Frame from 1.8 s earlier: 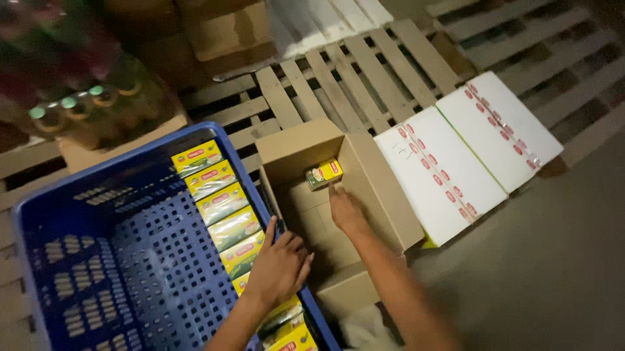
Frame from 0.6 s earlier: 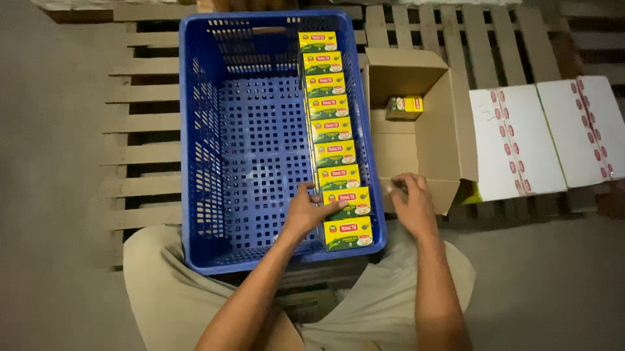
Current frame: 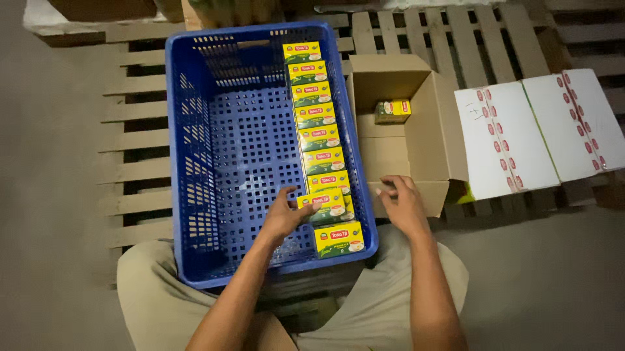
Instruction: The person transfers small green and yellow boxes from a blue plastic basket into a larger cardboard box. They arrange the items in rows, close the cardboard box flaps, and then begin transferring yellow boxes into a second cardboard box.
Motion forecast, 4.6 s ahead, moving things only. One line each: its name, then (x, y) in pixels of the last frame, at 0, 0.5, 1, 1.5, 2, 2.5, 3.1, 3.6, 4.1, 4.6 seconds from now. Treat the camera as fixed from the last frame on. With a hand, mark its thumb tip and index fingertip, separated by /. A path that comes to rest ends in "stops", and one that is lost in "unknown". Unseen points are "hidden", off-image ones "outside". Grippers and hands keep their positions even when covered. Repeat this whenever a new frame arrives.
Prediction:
yellow and green tea box: (321, 205) (312, 184) (361, 188) (400, 170) (394, 134) (392, 127) (388, 129) (389, 129) (393, 132) (394, 127)
left hand: (318, 206)/(293, 191) (311, 207)/(293, 169) (348, 203)/(347, 163) (386, 176)/(391, 128) (379, 179)/(368, 178) (379, 178)/(368, 179) (375, 180)/(370, 179) (374, 179)/(370, 179) (376, 179)/(367, 181) (357, 204)/(366, 189)
right hand: (380, 190)/(382, 179) (383, 192)/(384, 177) (411, 184)/(403, 167) (399, 184)/(406, 151) (402, 143)/(401, 123) (402, 129)/(394, 108) (395, 136)/(389, 114) (393, 131)/(391, 115) (397, 137)/(390, 114) (385, 134)/(383, 124)

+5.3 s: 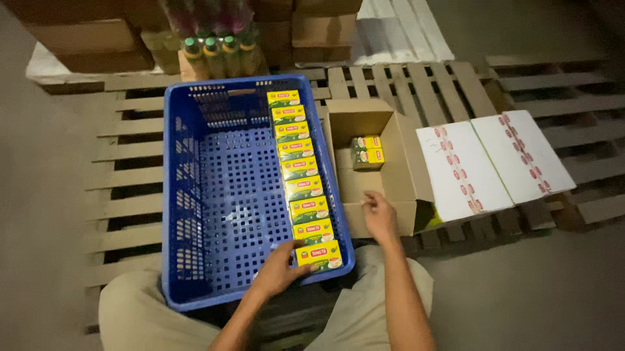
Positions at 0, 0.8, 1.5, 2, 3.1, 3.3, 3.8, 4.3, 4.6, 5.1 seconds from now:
yellow and green tea box: (318, 257) (321, 231) (367, 187) (376, 181) (371, 177) (372, 174) (369, 175) (370, 175) (369, 176) (373, 170)
left hand: (313, 268)/(303, 245) (315, 248)/(302, 208) (350, 191)/(346, 162) (361, 217)/(368, 205) (359, 212)/(363, 203) (357, 212)/(361, 207) (358, 213)/(362, 204) (356, 213)/(361, 206) (357, 213)/(360, 209) (358, 218)/(367, 211)
right hand: (364, 204)/(364, 193) (348, 198)/(345, 187) (368, 199)/(373, 169) (381, 190)/(378, 172) (372, 181)/(369, 177) (376, 177)/(370, 165) (367, 173)/(366, 167) (364, 176)/(365, 168) (365, 173)/(364, 165) (349, 182)/(354, 170)

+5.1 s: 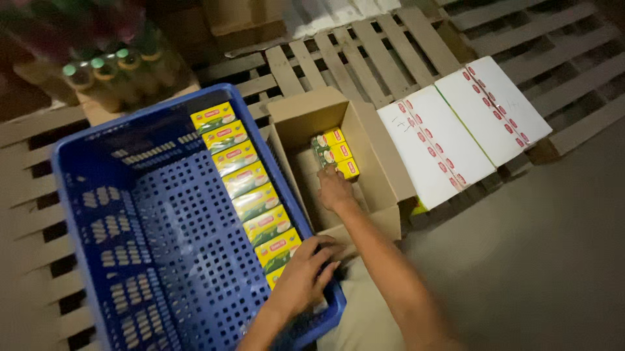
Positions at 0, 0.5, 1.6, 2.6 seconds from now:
yellow and green tea box: (312, 305) (312, 305) (305, 294) (260, 330)
left hand: (337, 263)/(344, 249) (284, 314)/(281, 289) (305, 305)/(270, 290) (251, 339)/(233, 318)
right hand: (319, 191)/(321, 176) (316, 213)/(319, 201) (359, 238)/(356, 231) (317, 247)/(314, 238)

